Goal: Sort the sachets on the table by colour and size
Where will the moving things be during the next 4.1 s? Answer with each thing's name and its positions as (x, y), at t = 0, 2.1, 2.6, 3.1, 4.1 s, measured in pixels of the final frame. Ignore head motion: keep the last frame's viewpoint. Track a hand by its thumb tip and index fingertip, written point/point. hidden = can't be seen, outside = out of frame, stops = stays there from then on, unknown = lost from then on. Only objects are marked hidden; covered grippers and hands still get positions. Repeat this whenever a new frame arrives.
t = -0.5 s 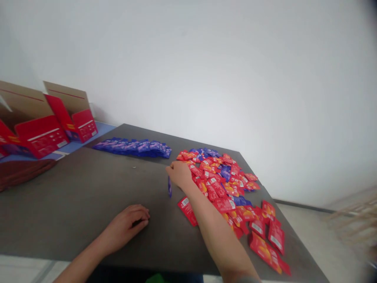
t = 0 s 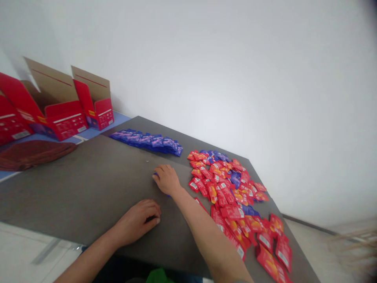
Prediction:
blue sachet: (163, 184) (159, 140) hidden hidden hidden
blue sachet: (236, 178) (236, 178) (236, 178) (214, 178) (162, 176)
left hand: (158, 219)/(158, 222) (157, 227)/(157, 227) (157, 221)/(156, 218) (158, 217)/(156, 215) (158, 222)/(158, 224)
right hand: (154, 176)/(154, 173) (165, 137)/(170, 138) (232, 181)/(239, 180) unknown

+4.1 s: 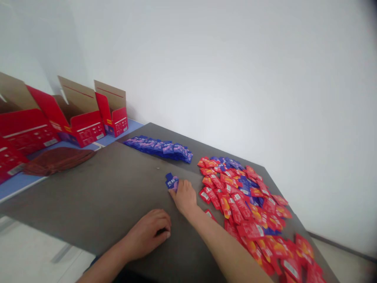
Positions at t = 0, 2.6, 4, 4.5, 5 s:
blue sachet: (245, 186) (236, 170) (167, 138) (160, 143) hidden
right hand: (172, 189)/(179, 185) (232, 173)/(229, 175) (166, 140)/(168, 142) (162, 144)/(164, 145) (195, 145)/(194, 145)

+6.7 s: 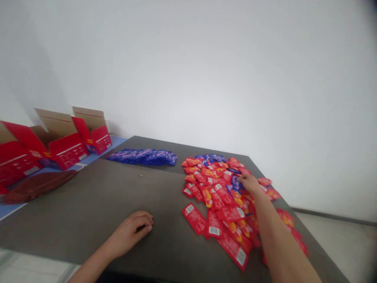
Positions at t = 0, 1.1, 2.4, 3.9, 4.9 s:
blue sachet: (237, 183) (160, 189) (150, 156) hidden hidden
blue sachet: hidden hidden (222, 188) (238, 187) hidden
left hand: (153, 227)/(151, 232) (152, 228)/(152, 232) (151, 242)/(152, 240) (152, 228)/(151, 228) (151, 229)/(151, 233)
right hand: (238, 180)/(240, 183) (162, 185)/(169, 176) (151, 155)/(156, 153) (234, 186)/(235, 186) (157, 191)/(161, 184)

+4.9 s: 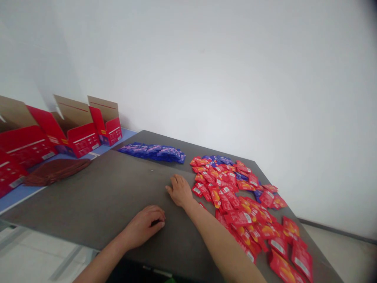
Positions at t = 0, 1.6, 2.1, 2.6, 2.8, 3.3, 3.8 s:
right hand: (168, 187)/(171, 180) (163, 149)/(165, 148) (187, 153)/(191, 155) (208, 192)/(207, 191) (197, 184)/(200, 179) (190, 182)/(194, 175) (191, 182)/(195, 175)

